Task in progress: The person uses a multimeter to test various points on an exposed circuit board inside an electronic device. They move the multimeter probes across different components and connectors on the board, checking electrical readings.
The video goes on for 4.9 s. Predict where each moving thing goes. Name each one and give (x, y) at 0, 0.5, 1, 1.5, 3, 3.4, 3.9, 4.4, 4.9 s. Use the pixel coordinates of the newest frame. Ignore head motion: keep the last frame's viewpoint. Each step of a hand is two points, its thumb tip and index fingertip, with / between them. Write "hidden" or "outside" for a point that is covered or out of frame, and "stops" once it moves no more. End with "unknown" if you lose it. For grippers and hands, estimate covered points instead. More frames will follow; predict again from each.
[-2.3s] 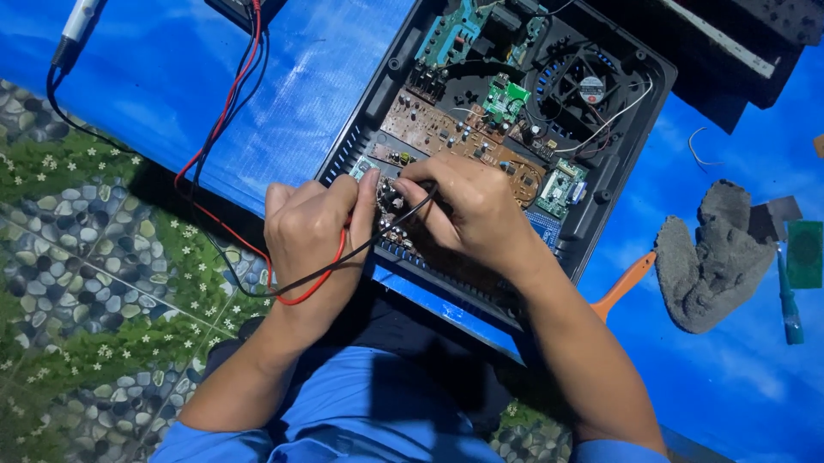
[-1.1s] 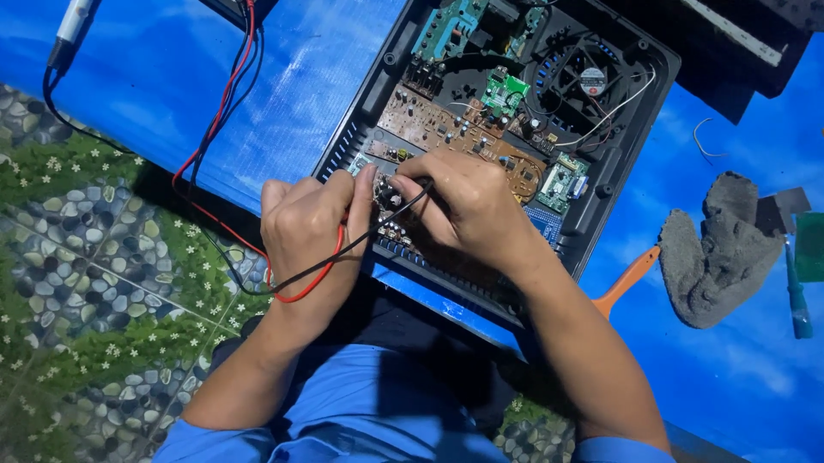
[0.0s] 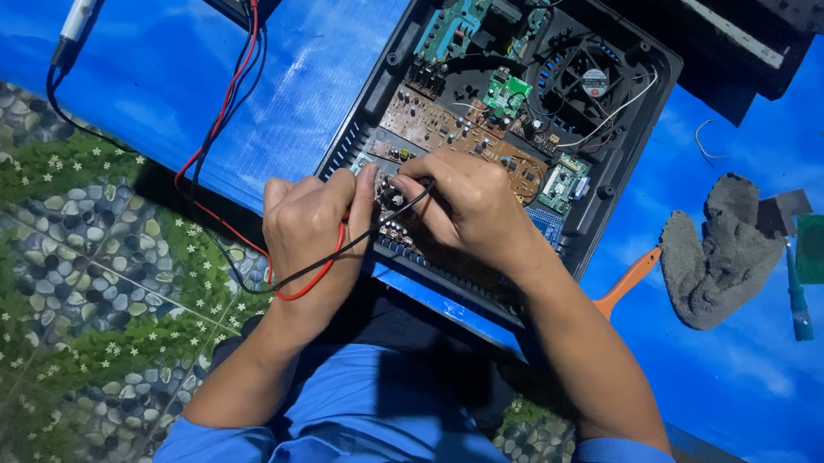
red multimeter probe: (346, 219) (346, 220) (344, 221) (353, 219) (338, 225) (338, 220) (343, 185) stops
left hand: (372, 165)/(352, 215) (370, 164)/(352, 217) (374, 169)/(353, 223) (373, 174)/(352, 227) (367, 168)/(341, 228) (364, 166)/(341, 221) (360, 134)/(348, 190) (357, 136)/(345, 189) (359, 140)/(349, 188)

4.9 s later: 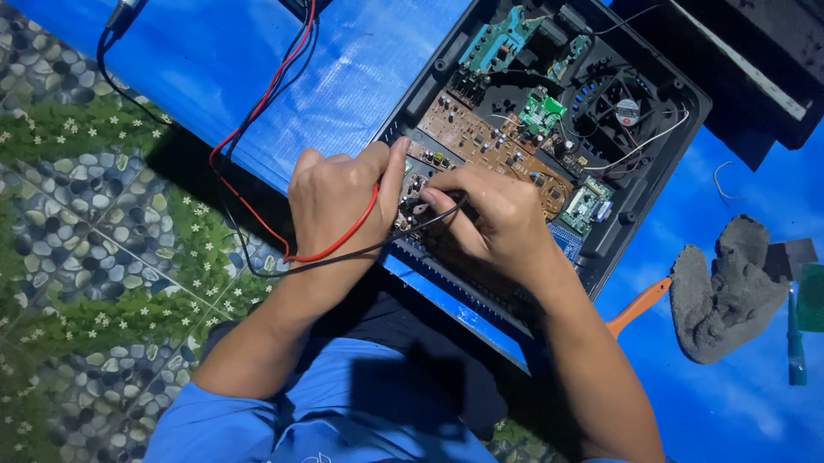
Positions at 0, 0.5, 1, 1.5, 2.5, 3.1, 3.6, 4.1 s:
black multimeter probe: (448, 194) (446, 196) (445, 197) (447, 195) (444, 195) (446, 197) (446, 198) (483, 186)
right hand: (432, 192)/(425, 190) (430, 194)/(424, 192) (431, 197)/(426, 194) (431, 195)/(425, 193) (430, 193)/(425, 191) (432, 194)/(426, 192) (433, 196)/(425, 195) (477, 177)/(467, 173)

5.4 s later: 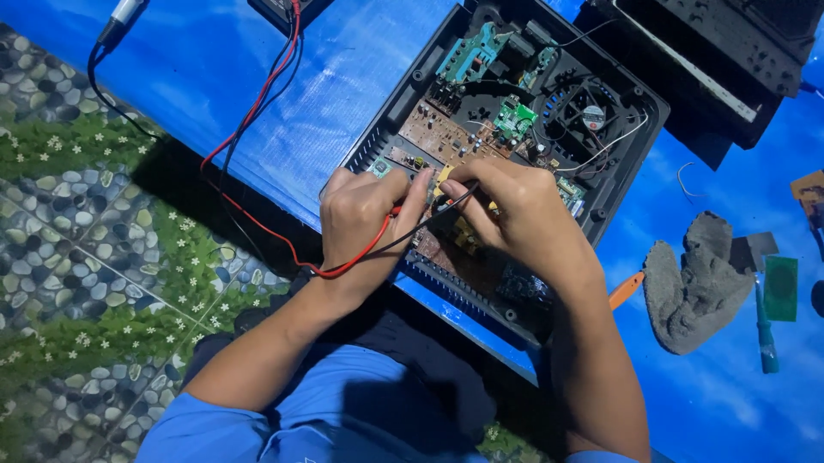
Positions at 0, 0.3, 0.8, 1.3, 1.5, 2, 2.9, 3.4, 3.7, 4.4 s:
red multimeter probe: (397, 211) (400, 211) (402, 216) (399, 222) (400, 223) (400, 225) (401, 228) (401, 225) (403, 217) (387, 222)

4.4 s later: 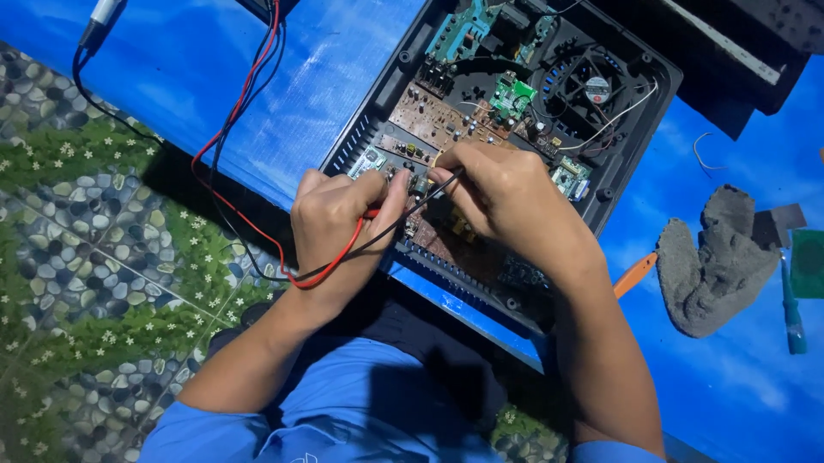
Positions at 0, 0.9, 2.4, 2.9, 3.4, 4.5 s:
red multimeter probe: (375, 213) (375, 222) (361, 205) (349, 202) (323, 162) (317, 95)
black multimeter probe: (448, 172) (446, 173) (451, 186) (458, 188) (612, 169) (610, 167)
left hand: (406, 168)/(380, 218) (412, 181)/(378, 229) (389, 167)/(365, 208) (375, 160)/(354, 202) (332, 114)/(325, 154) (310, 47)/(303, 98)
right hand: (438, 175)/(444, 177) (438, 174)/(443, 174) (442, 194)/(447, 188) (449, 192)/(452, 184) (602, 168)/(611, 164) (622, 181)/(637, 166)

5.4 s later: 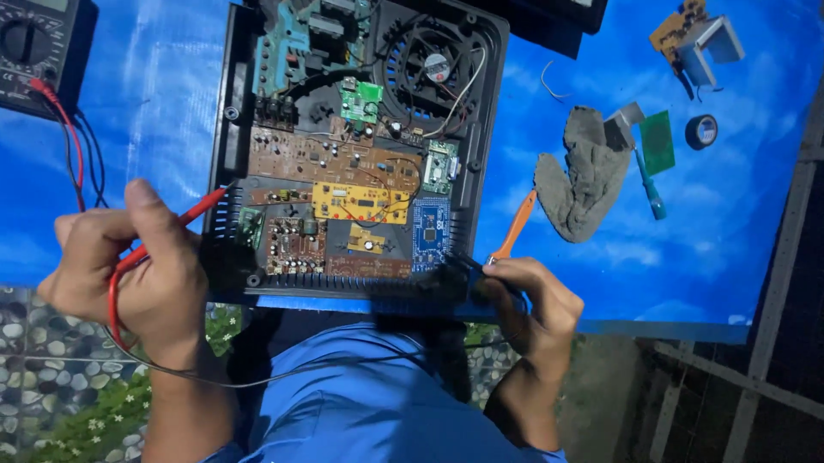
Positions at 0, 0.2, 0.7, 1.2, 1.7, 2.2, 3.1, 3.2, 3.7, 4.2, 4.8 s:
red multimeter probe: (180, 221) (176, 244) (117, 296) (103, 375) (119, 360) (163, 368) (151, 350) (153, 342) (166, 320) (171, 341) (151, 347)
black multimeter probe: (482, 270) (476, 315) (363, 347) (266, 386) (271, 377) (278, 378) (327, 342) (333, 326) (346, 294) (337, 334) (317, 364)
left hand: (132, 182)/(152, 242) (120, 208)/(143, 261) (26, 290)/(95, 317) (21, 358)/(59, 395) (49, 354)/(91, 385) (109, 353)/(143, 381) (86, 345)/(123, 363) (90, 333)/(124, 363) (112, 301)/(143, 333) (114, 326)/(147, 356) (87, 339)/(126, 360)
right hand: (475, 288)/(484, 272) (458, 314)/(470, 306) (361, 370)/(364, 359) (267, 409)/(263, 393) (254, 387)/(254, 380) (265, 385)/(261, 373) (312, 361)/(307, 352) (324, 346)/(322, 339) (356, 314)/(352, 302) (324, 349)/(322, 340) (296, 370)/(290, 363)

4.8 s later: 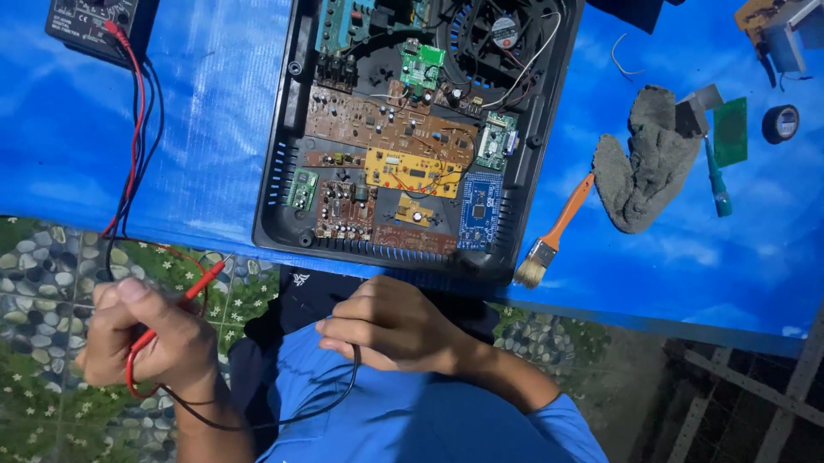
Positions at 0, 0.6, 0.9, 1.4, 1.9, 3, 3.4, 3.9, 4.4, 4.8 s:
red multimeter probe: (185, 297) (184, 295) (181, 297) (190, 336) (172, 310) (451, 110) (459, 106) (455, 103) (452, 105) (450, 108)
black multimeter probe: (348, 333) (352, 339) (348, 341) (287, 352) hidden (522, 113) (528, 110) (525, 111) stops
left hand: (125, 282)/(162, 307) (118, 278)/(159, 305) (117, 283)/(157, 302) (152, 315)/(169, 346) (122, 324)/(151, 308) (490, 74)/(454, 110) (495, 73)/(461, 106) (490, 70)/(458, 104) (486, 71)/(457, 105) (483, 72)/(456, 108)
right hand: (325, 336)/(323, 330) (327, 335)/(326, 324) (325, 341)/(320, 325) (281, 360)/(276, 344) (334, 333)/(327, 314) (532, 112)/(520, 107) (549, 106)/(530, 103) (544, 109)/(527, 107) stops

